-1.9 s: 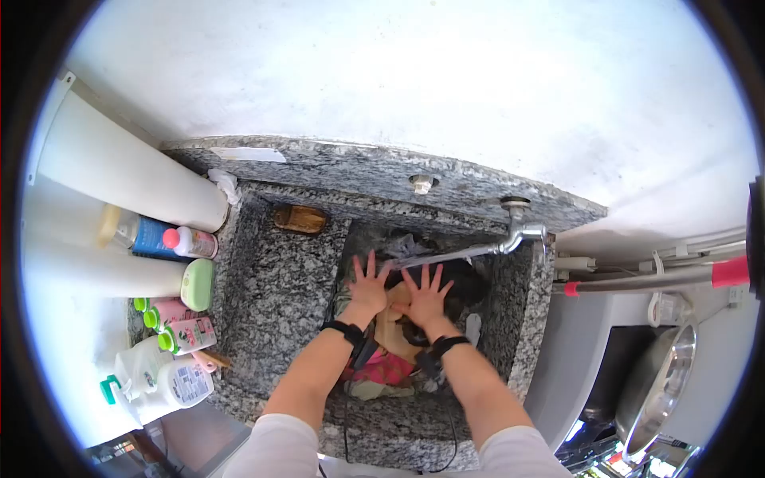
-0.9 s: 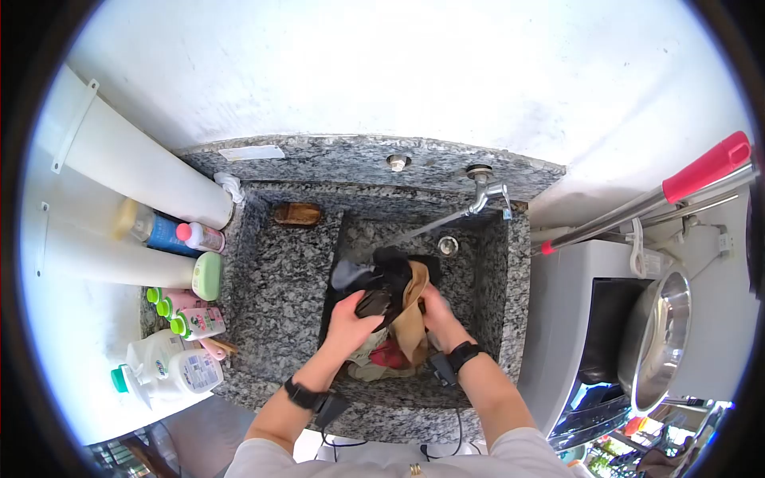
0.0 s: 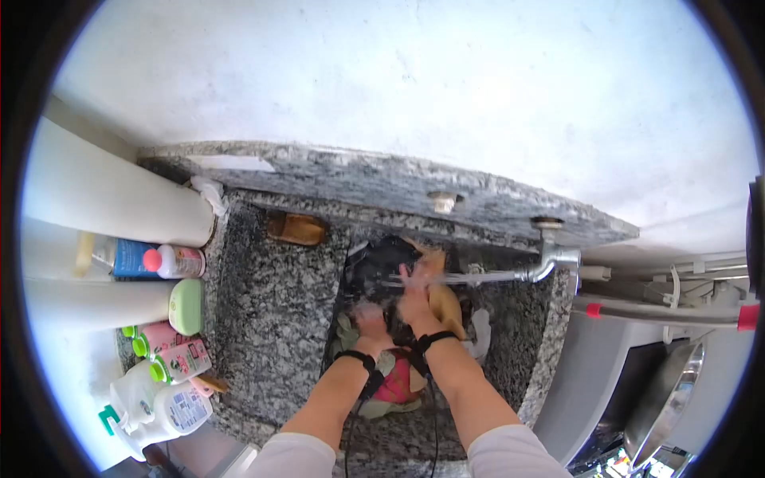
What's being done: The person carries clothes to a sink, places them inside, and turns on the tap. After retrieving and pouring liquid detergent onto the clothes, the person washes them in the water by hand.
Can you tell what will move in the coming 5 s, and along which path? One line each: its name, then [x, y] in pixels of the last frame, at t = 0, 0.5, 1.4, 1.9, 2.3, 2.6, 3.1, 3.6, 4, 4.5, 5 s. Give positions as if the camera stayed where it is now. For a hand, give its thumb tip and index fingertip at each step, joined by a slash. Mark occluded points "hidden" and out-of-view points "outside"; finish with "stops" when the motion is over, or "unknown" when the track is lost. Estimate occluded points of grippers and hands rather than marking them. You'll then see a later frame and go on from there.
dark brown garment: [392, 313] [382, 321] [382, 321] [382, 321] [382, 321] [406, 323] [448, 300] stops
tan garment: [440, 299] [448, 313] [443, 320] [443, 320] [443, 320] [436, 303] [426, 337] [473, 331] [470, 341] [409, 380] [472, 332]
pink-red garment: [394, 382] [394, 382] [411, 380] [431, 403] [426, 397] [435, 403] stops
pale green garment: [354, 337] [356, 361] [347, 419] [398, 383] [383, 356] [390, 389] stops
black garment with gray band: [382, 263] [382, 263] [382, 263] [382, 263] [382, 263] [379, 269] [393, 344] [398, 328] [399, 330] [392, 342] [400, 347]
left hand: [407, 347]/[380, 301] [389, 387]/[381, 340] [354, 402]/[338, 366] [386, 378]/[384, 337] [403, 364]/[408, 315] [409, 317]/[398, 276] [399, 338]/[387, 306] [397, 340]/[391, 292] [393, 333]/[370, 298] [368, 383]/[368, 358] [385, 365]/[384, 303]
right hand: [404, 287]/[405, 259] [393, 348]/[420, 300] [427, 388]/[441, 373] [450, 412]/[450, 376] [422, 367]/[449, 310] [433, 300]/[449, 277] [419, 350]/[420, 326] [405, 337]/[415, 294] [409, 326]/[420, 305] [431, 376]/[437, 356] [402, 362]/[405, 300]

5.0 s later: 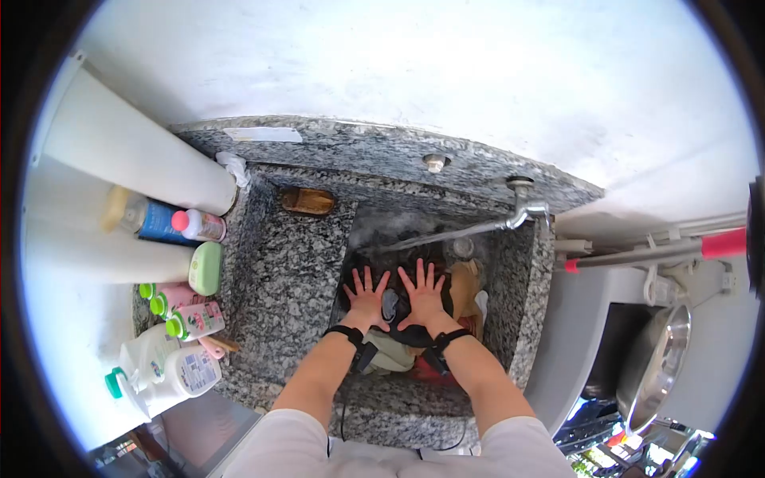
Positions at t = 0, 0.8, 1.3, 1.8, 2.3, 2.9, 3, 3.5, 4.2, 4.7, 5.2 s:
dark brown garment: [412, 257] [412, 257] [418, 278] [402, 293] [407, 286] [401, 305] [401, 304] [396, 300] [397, 331] [384, 383] [384, 412]
tan garment: [465, 293] [467, 286] [399, 338] [439, 305] [451, 283] [452, 293] stops
pink-red garment: [430, 368] [430, 368] [426, 350] [474, 304] stops
pale green garment: [388, 353] [388, 353] [378, 339] [356, 281] [352, 289] [350, 282] [351, 283] [354, 285] stops
black garment with gray band: [400, 308] [406, 303] [399, 307] [388, 357] [407, 342] stops
left hand: [387, 327]/[385, 268] [401, 304]/[355, 288] [383, 300]/[371, 291] [389, 348]/[372, 306] [398, 329]/[384, 273] [394, 303]/[375, 269] [389, 308]/[374, 273] [381, 259]/[368, 252] [398, 350]/[398, 341] [349, 426]/[350, 403] [222, 460]/[150, 394]
right hand: [403, 323]/[404, 264] [435, 300]/[472, 282] [433, 299]/[426, 292] [429, 351]/[441, 309] [404, 313]/[428, 263] [383, 280]/[402, 244] [385, 278]/[405, 247] [538, 255]/[558, 232] [413, 330]/[394, 319] [420, 356]/[419, 337] unknown

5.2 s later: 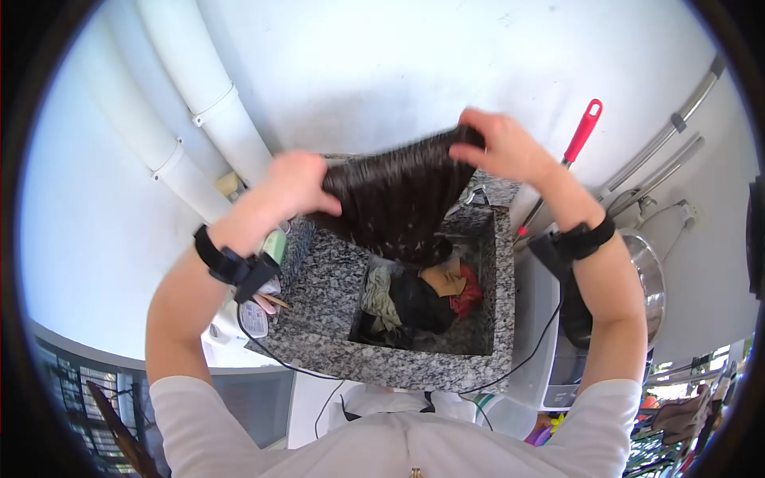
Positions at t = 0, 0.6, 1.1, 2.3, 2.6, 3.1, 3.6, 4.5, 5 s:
dark brown garment: [394, 197] [418, 101] [408, 253] [414, 250] [344, 198] [401, 211] [424, 258] [413, 247] [376, 236]
left hand: [332, 206]/[316, 177] [328, 46]/[316, 22] [412, 271]/[405, 257] [416, 254]/[410, 245] [366, 174]/[350, 152] [372, 250]/[362, 243] [415, 280]/[402, 260] [411, 260]/[409, 245] [366, 228]/[351, 208]
right hand: [457, 145]/[466, 124] [488, 38]/[508, 29] [420, 266]/[422, 254] [411, 270]/[426, 225] [383, 261]/[387, 250] [402, 202]/[406, 173] [420, 270]/[423, 250] [477, 207]/[492, 194] [411, 238]/[392, 257]

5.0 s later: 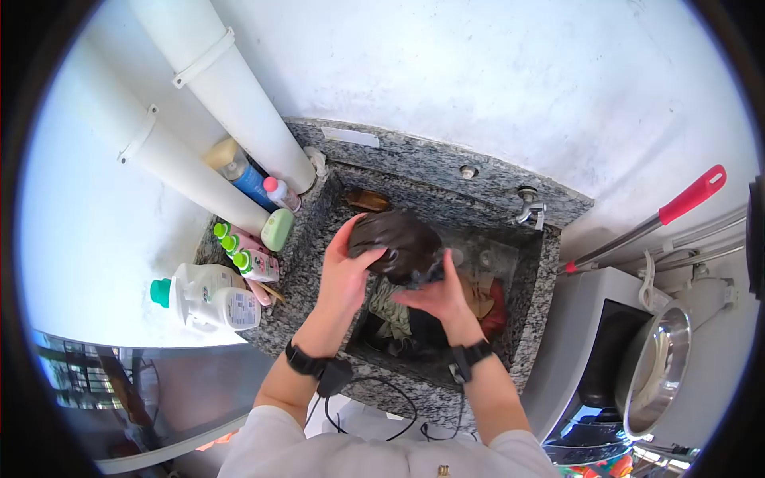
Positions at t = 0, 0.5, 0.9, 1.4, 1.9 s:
dark brown garment: [398, 246] [348, 274] [360, 262] [350, 252] [326, 268]
left hand: [382, 249]/[367, 213] [362, 257]/[331, 236] [342, 257]/[343, 251] [336, 261]/[326, 236] [268, 359]/[274, 350]
right hand: [442, 250]/[414, 266] [364, 284]/[362, 271] [359, 257]/[358, 247] [370, 244]/[368, 227] [356, 298]/[352, 281]

